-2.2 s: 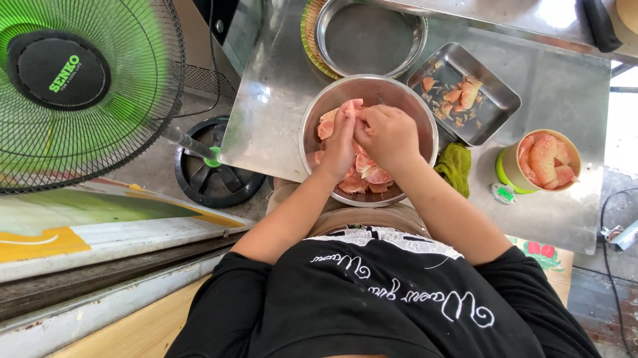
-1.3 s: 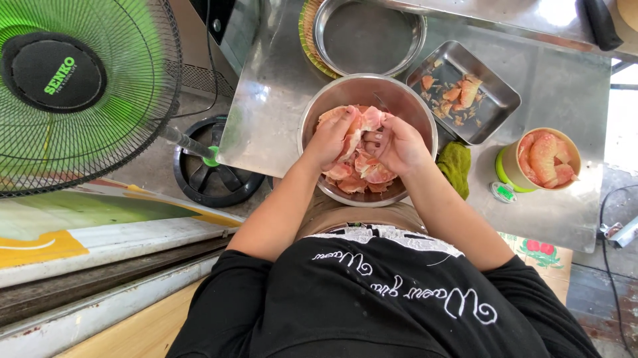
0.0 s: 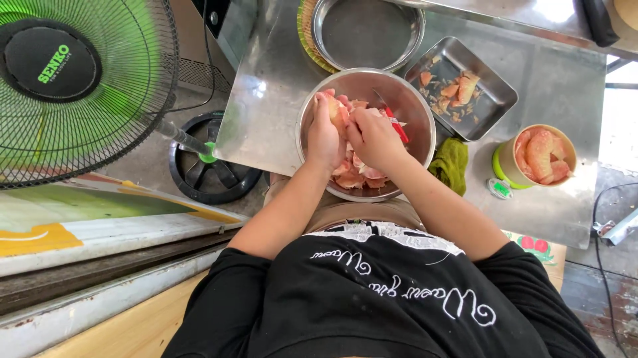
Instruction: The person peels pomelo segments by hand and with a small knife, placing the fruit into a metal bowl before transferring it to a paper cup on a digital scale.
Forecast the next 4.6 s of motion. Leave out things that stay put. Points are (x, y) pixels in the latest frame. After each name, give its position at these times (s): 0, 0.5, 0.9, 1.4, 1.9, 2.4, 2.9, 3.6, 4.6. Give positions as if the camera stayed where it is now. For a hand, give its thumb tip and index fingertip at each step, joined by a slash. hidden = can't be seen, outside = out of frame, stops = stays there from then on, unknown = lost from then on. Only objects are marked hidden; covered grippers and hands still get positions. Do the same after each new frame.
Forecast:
peeled pomelo segment: (334, 112) (345, 115) (347, 106) (337, 112) (324, 116) (376, 116) (547, 153) (527, 154) hidden
left hand: (317, 96)/(335, 91) (334, 94)/(354, 100) (344, 95)/(359, 105) (331, 92)/(349, 106) (317, 87)/(329, 105) (349, 108)/(367, 102) (358, 114)/(371, 113) (361, 114)/(373, 114) (545, 136)/(546, 121)
right hand: (345, 128)/(353, 127) (366, 117)/(365, 121) (353, 128)/(363, 125) (374, 105)/(383, 111) (360, 120)/(356, 110) (390, 118)/(392, 94) (558, 146)/(560, 136) (544, 149)/(551, 145) (558, 173)/(561, 166)

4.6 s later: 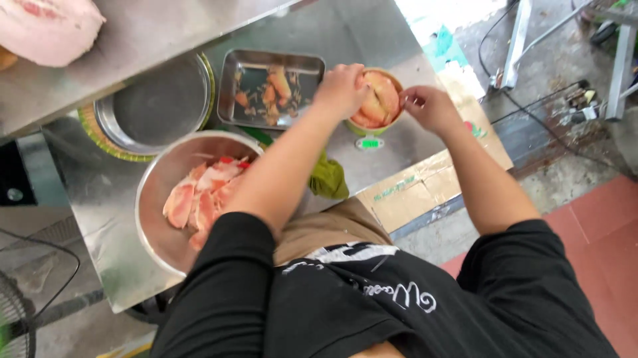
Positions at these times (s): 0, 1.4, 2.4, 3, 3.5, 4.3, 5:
paper cup filled with pomelo: (375, 101) (452, 23) outside outside hidden hidden hidden
brown paper cup: hidden outside outside outside outside (356, 130) (329, 159)
left hand: (366, 87)/(360, 73) (245, 180)/(245, 160) (198, 223)/(201, 205) (201, 226)/(203, 206) (172, 245)/(169, 221) (256, 223)/(246, 199) (242, 224)/(230, 230)
right hand: (403, 104)/(403, 96) (490, 34)/(475, 46) outside outside outside (358, 152)/(359, 134) (253, 200)/(239, 176)

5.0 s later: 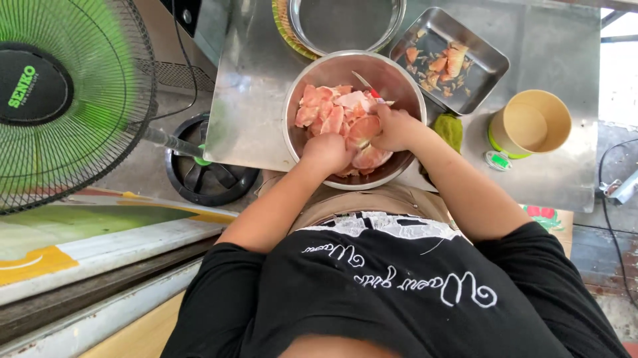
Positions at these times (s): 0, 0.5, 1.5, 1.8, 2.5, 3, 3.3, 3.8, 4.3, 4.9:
pomelo wedge with membrane: (363, 133) (353, 133) (348, 123) (334, 121) (323, 132) (335, 128) (335, 122) (332, 121) (331, 120) (335, 99)
pomelo chunk with white pith: hidden hidden hidden hidden hidden hidden (365, 119) (361, 117) (367, 113) (367, 102)
left hand: (355, 154)/(338, 154) (334, 145)/(325, 133) (333, 117)/(333, 101) (340, 122)/(339, 106) (334, 132)/(344, 112) (344, 137)/(336, 110) (334, 114)/(338, 100) (327, 104)/(339, 105) (322, 96)/(339, 98) (340, 89)/(339, 78)
right hand: (375, 140)/(373, 113) (371, 134)/(369, 111) (366, 125)/(371, 105) (374, 111)/(372, 96) (376, 101)/(377, 97) (381, 117)/(384, 114) (366, 108)/(361, 95) (357, 110)/(357, 101) (366, 100)/(358, 100) (360, 101)/(363, 88)

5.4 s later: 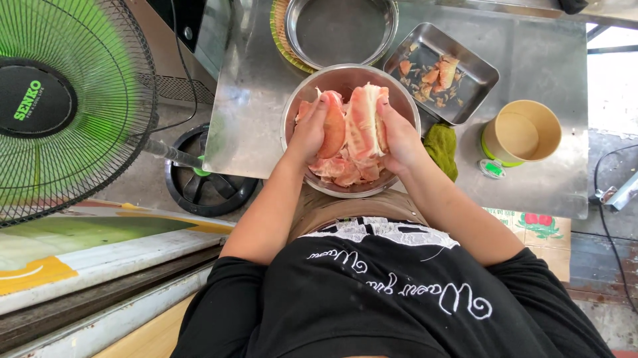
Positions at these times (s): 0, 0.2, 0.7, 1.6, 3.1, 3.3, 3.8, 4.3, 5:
pomelo wedge with membrane: (330, 123) (330, 121) (307, 103) (302, 103) (341, 109) (343, 103) (363, 99) (490, 85) (505, 116)
pomelo chunk with white pith: (367, 122) (368, 119) (378, 132) (339, 166) (349, 161) stops
left hand: (321, 98)/(338, 95) (319, 93)/(339, 93) (284, 87)/(313, 88) (284, 79)/(304, 84) (340, 107)/(337, 96) (342, 107)/(340, 95) (362, 101)/(362, 91) (498, 87)/(493, 75) (513, 98)/(507, 103)
right hand: (383, 102)/(361, 101) (393, 101)/(365, 97) (404, 113)/(382, 102) (353, 159)/(353, 159) (363, 105)/(363, 80) (357, 111)/(360, 80) (378, 103)/(379, 79) (508, 93)/(517, 70) (538, 114)/(531, 101)

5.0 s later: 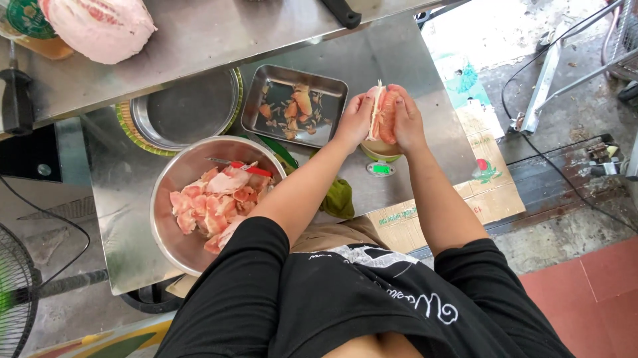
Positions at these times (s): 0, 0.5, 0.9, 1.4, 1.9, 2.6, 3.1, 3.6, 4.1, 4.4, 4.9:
pomelo wedge with membrane: (376, 109) (372, 105) (370, 102) (373, 106) (373, 116) (349, 114) (358, 103) (329, 90) (328, 116) (341, 139) (349, 142)
peeled pink pomelo segment: (390, 112) (390, 109) (387, 109) (391, 108) (401, 119) (391, 115) (381, 107) (380, 121) (370, 141) (372, 144) (375, 143)
left hand: (372, 92)/(374, 95) (374, 95)/(373, 89) (373, 93)/(368, 87) (377, 97)/(372, 93) (368, 99)/(385, 100) (357, 99)/(359, 95) (370, 108)/(362, 98) (336, 92)/(331, 86) (345, 117)/(331, 112) (358, 129)/(347, 137) (362, 125)/(358, 134)
right hand: (399, 98)/(389, 88) (394, 93)/(387, 83) (395, 93)/(384, 86) (386, 98)/(382, 102) (402, 96)/(389, 107) (390, 91)/(382, 104) (376, 88)/(372, 98) (375, 100)/(371, 111) (367, 122)/(372, 130) (371, 126)/(372, 125) (372, 129)/(374, 125)

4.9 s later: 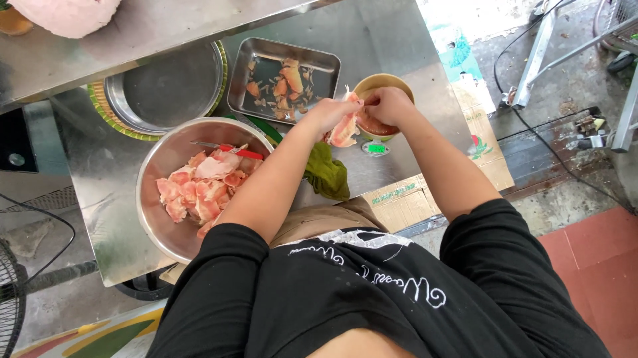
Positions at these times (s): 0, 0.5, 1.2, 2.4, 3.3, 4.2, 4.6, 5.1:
pomelo wedge with membrane: (345, 121) (330, 108) (215, 166) (210, 166) (198, 172) (188, 170) stops
peeled pink pomelo segment: (373, 120) (364, 132) stops
small red-handled knife: (231, 149) (231, 149) (231, 149) (231, 149) (231, 149) (231, 149) (231, 149) (239, 132)
left hand: (359, 104)/(354, 114) (322, 76)/(342, 95) (217, 150)/(214, 132) (144, 155)/(189, 144) (211, 176)/(195, 152) (151, 169)/(169, 148) (171, 170)/(172, 151) (185, 175)/(172, 170)
right hand: (368, 109)/(370, 105) (362, 95)/(357, 90) (213, 157)/(191, 144) (226, 158)/(220, 154) (226, 164)/(203, 152) (246, 187)/(246, 175) (240, 167)/(232, 150) (245, 146)/(249, 129)

